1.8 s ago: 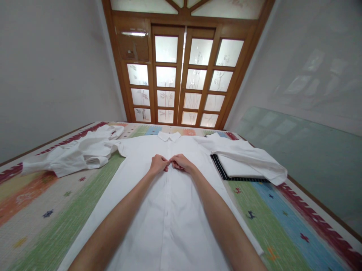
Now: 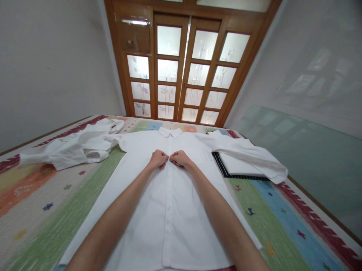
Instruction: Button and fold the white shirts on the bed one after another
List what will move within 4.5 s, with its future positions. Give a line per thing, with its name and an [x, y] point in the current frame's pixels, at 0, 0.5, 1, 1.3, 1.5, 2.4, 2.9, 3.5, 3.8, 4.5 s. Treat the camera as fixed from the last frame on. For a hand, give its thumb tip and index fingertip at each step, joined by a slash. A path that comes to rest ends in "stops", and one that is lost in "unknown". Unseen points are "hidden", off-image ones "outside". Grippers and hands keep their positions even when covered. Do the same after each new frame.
left hand: [167, 159]/[168, 162] [167, 159]/[168, 163] [168, 159]/[168, 163] [167, 159]/[167, 163] [166, 159]/[167, 163] [167, 159]/[167, 162] [167, 159]/[166, 161] [167, 159]/[167, 164] [165, 156]/[166, 156] [168, 157]/[171, 154]
right hand: [170, 160]/[171, 160] [170, 161]/[170, 160] [169, 160]/[171, 161] [170, 161]/[170, 160] [170, 161]/[170, 160] [170, 158]/[172, 160] [170, 159]/[173, 161] [170, 159]/[173, 161] [171, 156]/[171, 156] [172, 146]/[171, 146]

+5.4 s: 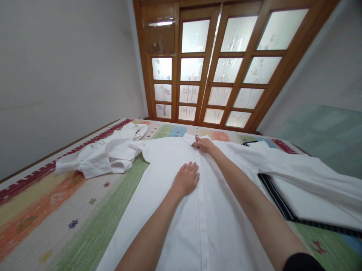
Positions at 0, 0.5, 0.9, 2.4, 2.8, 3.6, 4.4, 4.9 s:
white long-sleeved button-up shirt: [201, 202] [199, 201] [199, 201] [200, 205] [204, 215] stops
left hand: [198, 174]/[198, 167] [198, 174]/[199, 167] [198, 174]/[198, 166] [195, 183]/[193, 171] [198, 268]/[200, 218] [186, 212]/[194, 212] [192, 204]/[201, 203] [198, 206]/[201, 207]
right hand: [196, 146]/[193, 147] [196, 144]/[194, 144] [196, 143]/[199, 141] [210, 197]/[207, 179] outside/[209, 235] [203, 216]/[207, 221] [205, 211]/[207, 217] [207, 209]/[208, 214]

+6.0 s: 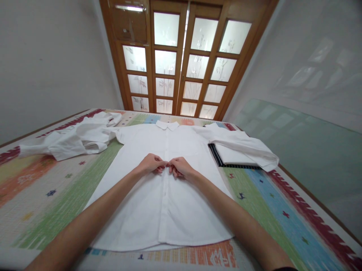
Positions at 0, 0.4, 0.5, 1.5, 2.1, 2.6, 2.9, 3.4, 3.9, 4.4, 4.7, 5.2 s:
left hand: [170, 164]/[164, 167] [171, 166]/[165, 167] [169, 166]/[165, 168] [165, 166]/[164, 169] [162, 168]/[162, 172] [163, 167]/[164, 172] [163, 168]/[164, 172] [161, 169]/[165, 168] [161, 180]/[164, 180] [158, 197]/[164, 198] [159, 194]/[170, 195] [162, 197]/[166, 197]
right hand: [170, 165]/[168, 168] [170, 165]/[168, 169] [170, 166]/[167, 169] [166, 167]/[167, 171] [168, 168]/[168, 172] [168, 167]/[165, 167] [170, 168]/[166, 169] [169, 169]/[164, 168] [169, 167]/[170, 167] [172, 198]/[166, 200] [166, 198]/[170, 199] [171, 200]/[170, 200]

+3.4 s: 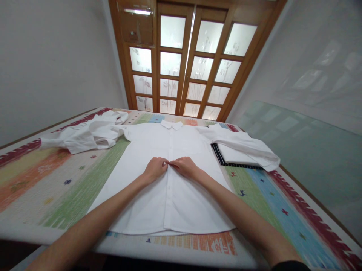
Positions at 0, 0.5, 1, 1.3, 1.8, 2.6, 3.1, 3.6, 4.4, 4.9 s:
left hand: [166, 165]/[170, 165] [167, 175]/[168, 175] [164, 189]/[169, 191] [165, 187]/[174, 189] [167, 190]/[171, 190] [174, 188]/[169, 193] [168, 189]/[167, 194] [165, 190]/[164, 192] [147, 181]/[148, 165] unknown
right hand: [173, 165]/[169, 165] [173, 163]/[174, 164] [176, 191]/[170, 193] [171, 191]/[174, 192] [176, 193]/[174, 193] [179, 189]/[171, 193] [172, 190]/[173, 194] [174, 189]/[173, 191] [168, 198]/[167, 193] [164, 224]/[150, 201]

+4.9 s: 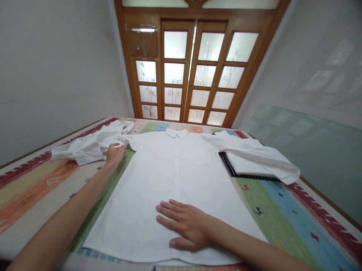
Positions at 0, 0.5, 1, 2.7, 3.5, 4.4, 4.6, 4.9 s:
right hand: [171, 249]/[156, 220] [174, 251]/[157, 219] [174, 245]/[157, 221] [192, 135]/[192, 138] [204, 144]/[203, 143] [189, 143]/[189, 140] [187, 146]/[188, 142] [196, 145]/[200, 141]

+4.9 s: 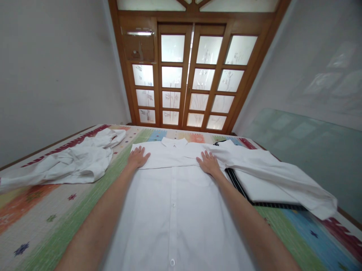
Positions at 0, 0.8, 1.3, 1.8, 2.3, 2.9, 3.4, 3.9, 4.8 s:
white long-sleeved button-up shirt: [174, 192] [175, 196] [174, 199] [174, 198] [174, 203] [175, 200] [174, 200] [175, 200] [175, 204]
left hand: [149, 154]/[143, 148] [151, 165]/[147, 158] [152, 166]/[147, 158] [152, 165]/[146, 157] [152, 166]/[146, 158] [152, 166]/[147, 158] [163, 173]/[155, 151] [151, 160]/[153, 159] [144, 156]/[140, 156]
right hand: [197, 158]/[201, 153] [198, 167]/[198, 159] [237, 164]/[238, 160] [269, 163]/[292, 163] [229, 143]/[234, 123] [181, 168]/[175, 155] [169, 172]/[162, 166] [179, 171]/[170, 168] [218, 167]/[211, 163]

